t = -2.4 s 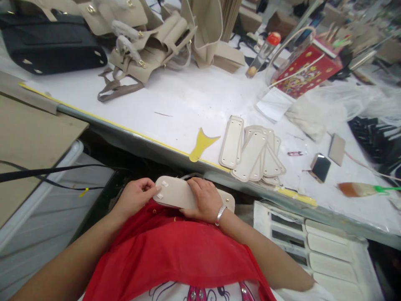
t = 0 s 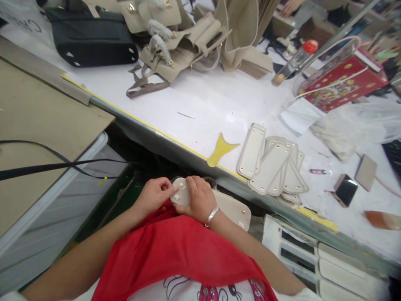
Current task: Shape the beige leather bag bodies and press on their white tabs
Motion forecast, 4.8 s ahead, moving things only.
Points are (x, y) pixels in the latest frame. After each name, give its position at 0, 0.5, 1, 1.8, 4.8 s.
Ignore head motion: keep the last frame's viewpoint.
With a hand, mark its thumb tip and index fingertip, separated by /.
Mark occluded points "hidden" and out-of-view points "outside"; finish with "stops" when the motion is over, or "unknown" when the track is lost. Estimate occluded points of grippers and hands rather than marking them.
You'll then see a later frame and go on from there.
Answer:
beige leather bag body with gold clasp: (183, 192) (183, 192) (195, 199) (208, 207) (41, 238)
left hand: (177, 188)/(171, 193) (178, 186)/(170, 193) (177, 190)/(172, 186) (206, 198)/(202, 189) unknown
right hand: (176, 204)/(185, 182) (175, 204)/(185, 181) (202, 197)/(203, 189) (223, 205)/(228, 203) outside/(84, 216)

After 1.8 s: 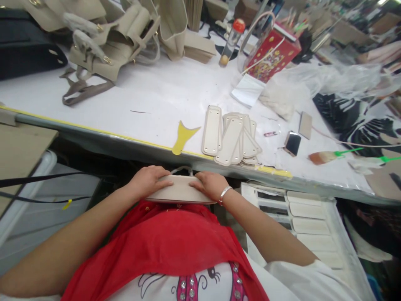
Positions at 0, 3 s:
beige leather bag body with gold clasp: (179, 190) outside
right hand: (191, 184)/(198, 182) outside/(22, 233)

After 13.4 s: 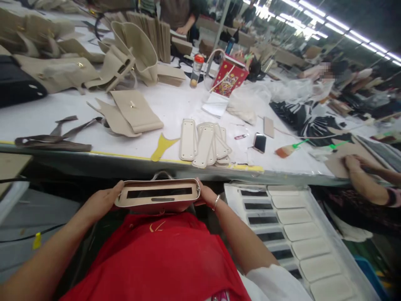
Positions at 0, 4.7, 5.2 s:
beige leather bag body with slotted base: (159, 195) hidden (120, 220)
beige leather insert with white base: hidden outside (195, 179)
right hand: (193, 180)/(188, 191) outside (220, 190)/(214, 167)

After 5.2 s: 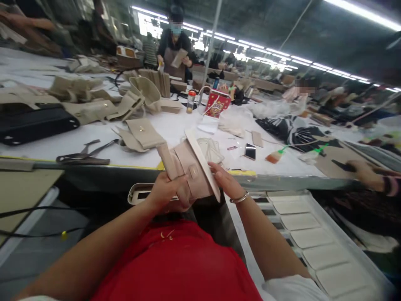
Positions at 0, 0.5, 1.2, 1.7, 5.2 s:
beige leather bag body with slotted base: (143, 194) (143, 194) (154, 200) (152, 199) (168, 194)
beige leather insert with white base: (193, 170) (164, 171) (156, 191) (155, 192) (166, 194)
left hand: (192, 177)/(191, 175) (145, 183)/(143, 177) (138, 189)/(130, 182) (139, 189)/(137, 178) (138, 188)/(133, 196)
right hand: (211, 175)/(208, 163) (183, 184)/(182, 160) (174, 199)/(167, 179) (172, 202)/(167, 182) (198, 180)/(197, 190)

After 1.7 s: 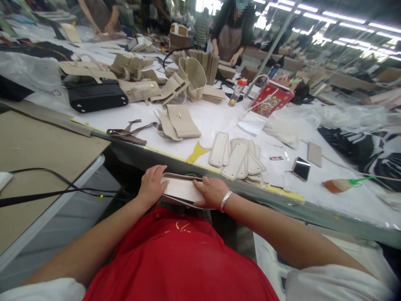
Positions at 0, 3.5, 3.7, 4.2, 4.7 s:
beige leather bag body with slotted base: (180, 201) (196, 197) (194, 195) stops
beige leather insert with white base: (182, 189) (191, 193) (190, 192) (190, 190) (193, 191)
left hand: (167, 181)/(167, 170) (166, 179)/(159, 185) (165, 179)/(159, 185) (168, 178)/(158, 185) (165, 181)/(159, 188)
right hand: (197, 206)/(195, 182) (228, 189)/(224, 198) (226, 194)/(230, 200) (226, 195)/(229, 205) (224, 195)/(226, 206)

